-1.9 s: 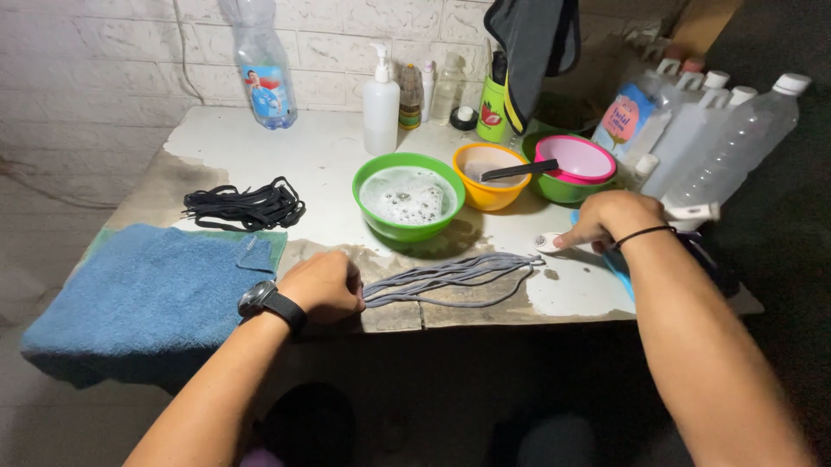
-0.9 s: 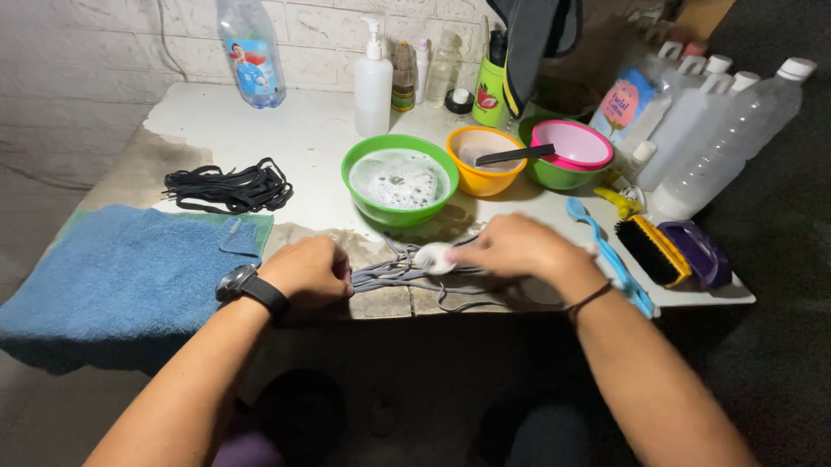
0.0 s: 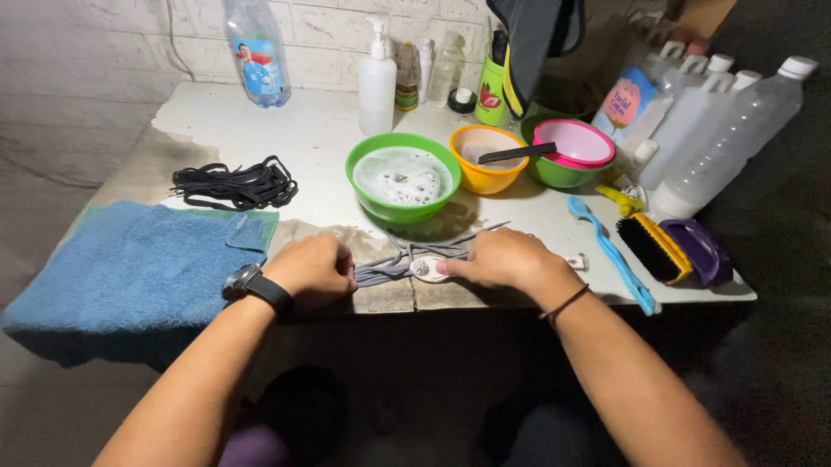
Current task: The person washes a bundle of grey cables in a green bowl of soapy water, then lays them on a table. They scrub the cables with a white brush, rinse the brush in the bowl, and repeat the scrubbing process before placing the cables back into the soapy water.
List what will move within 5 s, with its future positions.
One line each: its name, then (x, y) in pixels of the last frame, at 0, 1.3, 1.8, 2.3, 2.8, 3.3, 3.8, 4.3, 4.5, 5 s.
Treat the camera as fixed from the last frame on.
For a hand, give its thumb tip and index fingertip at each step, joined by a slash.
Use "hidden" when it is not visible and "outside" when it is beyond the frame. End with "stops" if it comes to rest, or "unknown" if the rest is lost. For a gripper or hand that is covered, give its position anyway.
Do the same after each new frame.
bundle of grey laces: (409, 263) (419, 260) (435, 258) (440, 257) (438, 261) (434, 261) (432, 260) (419, 260) (435, 259) (520, 239)
white long-handled brush: (496, 265) (510, 260) (589, 256) (623, 250) (636, 244) (498, 224) (509, 230) (505, 246) (539, 239) (568, 245)
left hand: (352, 282)/(343, 285) (352, 285)/(342, 286) (352, 287)/(342, 287) (352, 286)/(342, 286) (352, 285)/(342, 284) (352, 286)/(343, 283) (354, 285)/(345, 284) (354, 284)/(344, 285) (354, 283)/(345, 282) (509, 235)/(498, 229)
right hand: (446, 260)/(489, 276) (462, 253)/(509, 270) (523, 255)/(570, 280) (540, 243)/(592, 265) (554, 234)/(592, 250) (479, 234)/(474, 228) (496, 239)/(492, 233) (485, 253)/(474, 238) (527, 243)/(517, 238) (558, 244)/(567, 242)

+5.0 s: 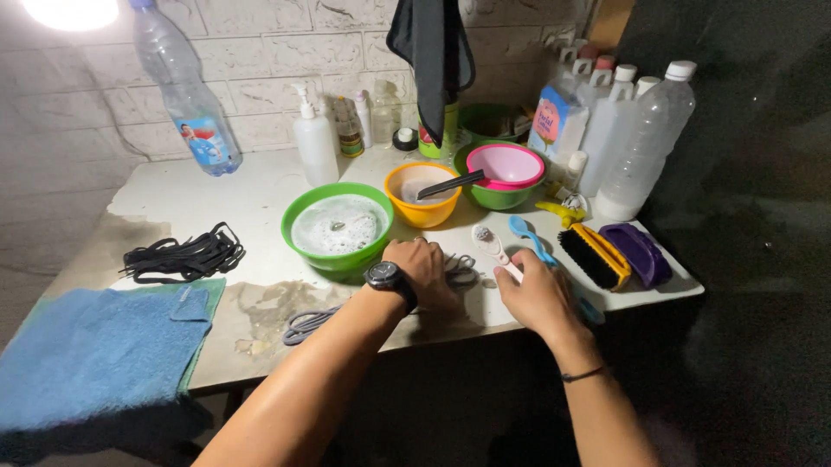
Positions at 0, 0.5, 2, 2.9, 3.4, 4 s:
bundle of grey laces: (454, 270) (424, 285) (354, 315) (386, 306) (349, 313) (378, 309)
white long-handled brush: (510, 267) (516, 270) (413, 296) (463, 264) (416, 281) (509, 276)
left hand: (441, 268)/(434, 263) (449, 274)/(444, 254) (311, 332)/(301, 310) (302, 333)/(307, 338) (299, 333)/(309, 338) (290, 334)/(298, 343)
right hand: (498, 269)/(511, 264) (504, 267)/(512, 274) (349, 294)/(386, 309) (399, 278)/(443, 290) (371, 290)/(417, 303) (437, 286)/(492, 294)

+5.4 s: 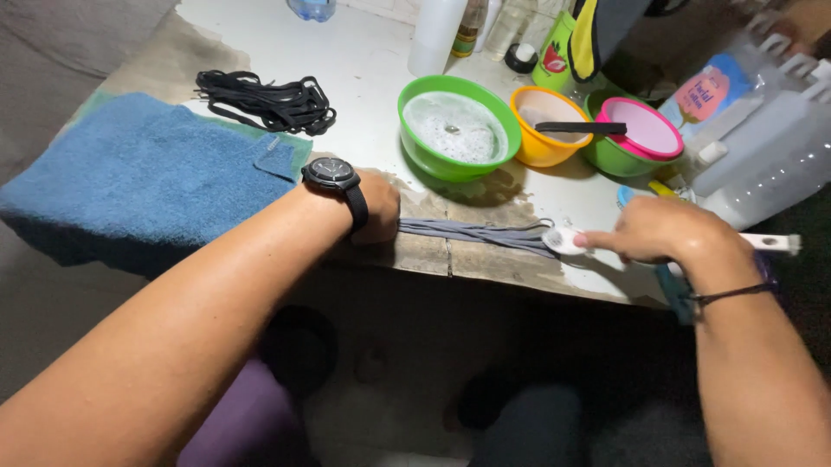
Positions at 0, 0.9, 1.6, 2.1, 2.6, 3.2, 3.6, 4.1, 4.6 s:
bundle of grey laces: (474, 233) (477, 232) (473, 232) (476, 232) (474, 236) (427, 227) (439, 228) (432, 225) (464, 227)
white long-handled brush: (669, 241) (648, 223) (608, 244) (653, 244) (671, 239) (540, 235) (560, 229) (531, 245) (588, 246)
left hand: (400, 218)/(390, 218) (394, 221)/(385, 222) (394, 220)/(384, 223) (389, 221)/(380, 224) (389, 222)/(378, 223) (379, 222)/(372, 228) stops
right hand: (559, 231)/(611, 261) (550, 213)/(599, 245) (536, 230)/(580, 265) (563, 229)/(610, 261) (570, 229)/(619, 249) (488, 226)/(532, 257) (496, 226)/(541, 250) (482, 233)/(529, 260) (523, 239)/(567, 270)

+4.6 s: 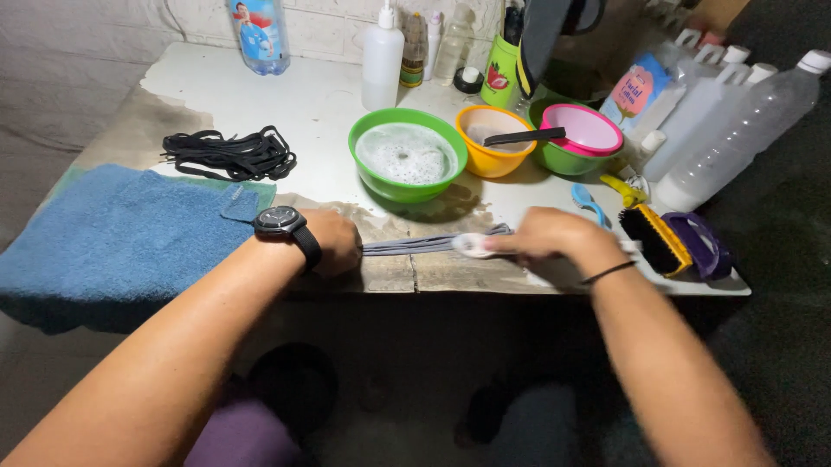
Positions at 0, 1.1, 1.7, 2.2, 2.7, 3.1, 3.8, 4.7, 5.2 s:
bundle of grey laces: (431, 244) (447, 243) (444, 242) (507, 184) (523, 244) (447, 254) (403, 264) (405, 261) (448, 257)
white long-handled brush: (545, 245) (619, 240) (581, 252) (597, 245) (602, 261) (561, 244) (491, 249) (500, 255) (574, 257)
left hand: (352, 249)/(345, 254) (356, 248)/(351, 247) (350, 255)/(347, 232) (519, 110)/(523, 100) (446, 244)/(470, 241) (358, 282)/(377, 229) (369, 270)/(358, 263) stops
right hand: (484, 247)/(531, 270) (563, 219)/(592, 260) (558, 232)/(567, 272) (578, 212)/(574, 266) (593, 216)/(580, 258) (522, 222)/(525, 248) (440, 242)/(488, 265) (455, 248)/(499, 266) (510, 251)/(553, 275)

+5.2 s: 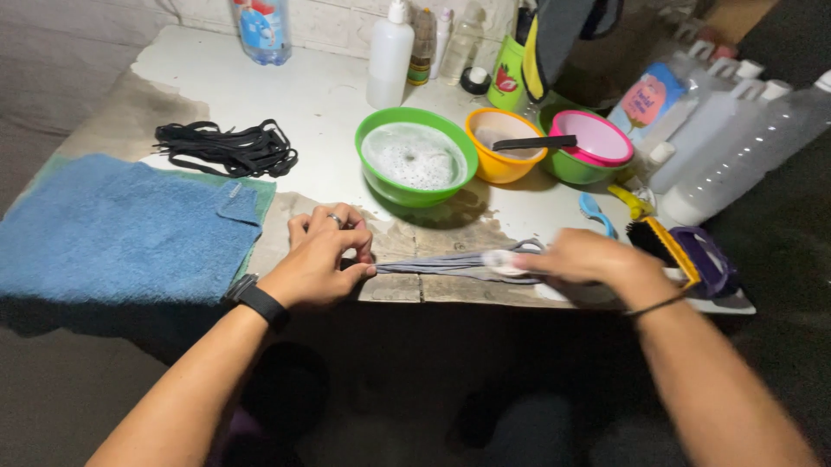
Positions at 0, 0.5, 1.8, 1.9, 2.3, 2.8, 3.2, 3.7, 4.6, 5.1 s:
white long-handled brush: (580, 269) (645, 264) (624, 251) (646, 237) (647, 248) (647, 235) (647, 245) (657, 255) (623, 237) (566, 247)
right hand: (515, 260)/(557, 285) (549, 256)/(604, 276) (539, 244)/(587, 271) (540, 229)/(591, 258) (554, 238)/(606, 264) (538, 228)/(590, 242) (551, 235)/(597, 246) (551, 241)/(603, 264) (536, 227)/(578, 255) (499, 246)/(542, 271)

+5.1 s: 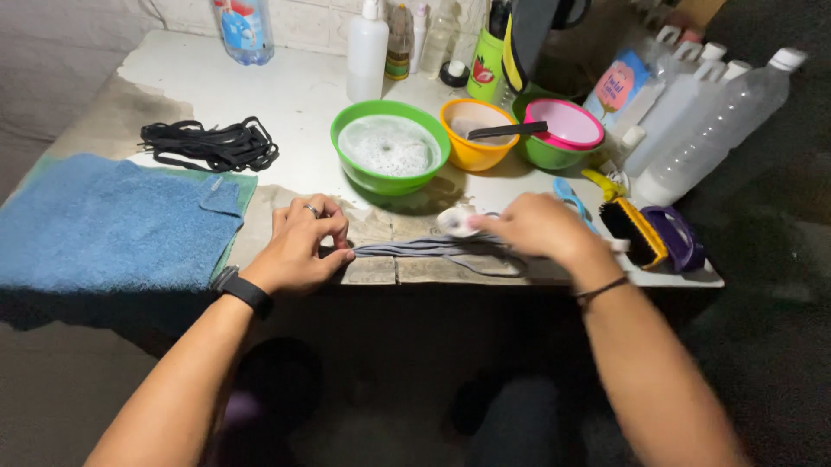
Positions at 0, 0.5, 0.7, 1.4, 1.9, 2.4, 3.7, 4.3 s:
bundle of grey laces: (435, 248) (436, 248) (443, 248) (433, 214) (226, 63) (190, 141) stops
white long-handled brush: (532, 233) (582, 232) (559, 230) (566, 227) (565, 232) (563, 234) (503, 197) (503, 197)
left hand: (349, 264)/(337, 256) (355, 261)/(343, 248) (396, 263)/(391, 235) (419, 203)/(411, 207) (196, 41)/(185, 55) (418, 162)/(396, 145) (396, 43)/(403, 56) (402, 36)/(396, 39)
right hand: (470, 235)/(515, 259) (550, 210)/(565, 220) (526, 207)/(538, 208) (534, 212)/(547, 211) (529, 217)/(542, 214) (525, 218)/(537, 218) (426, 56)/(421, 53) (418, 65)/(414, 59)

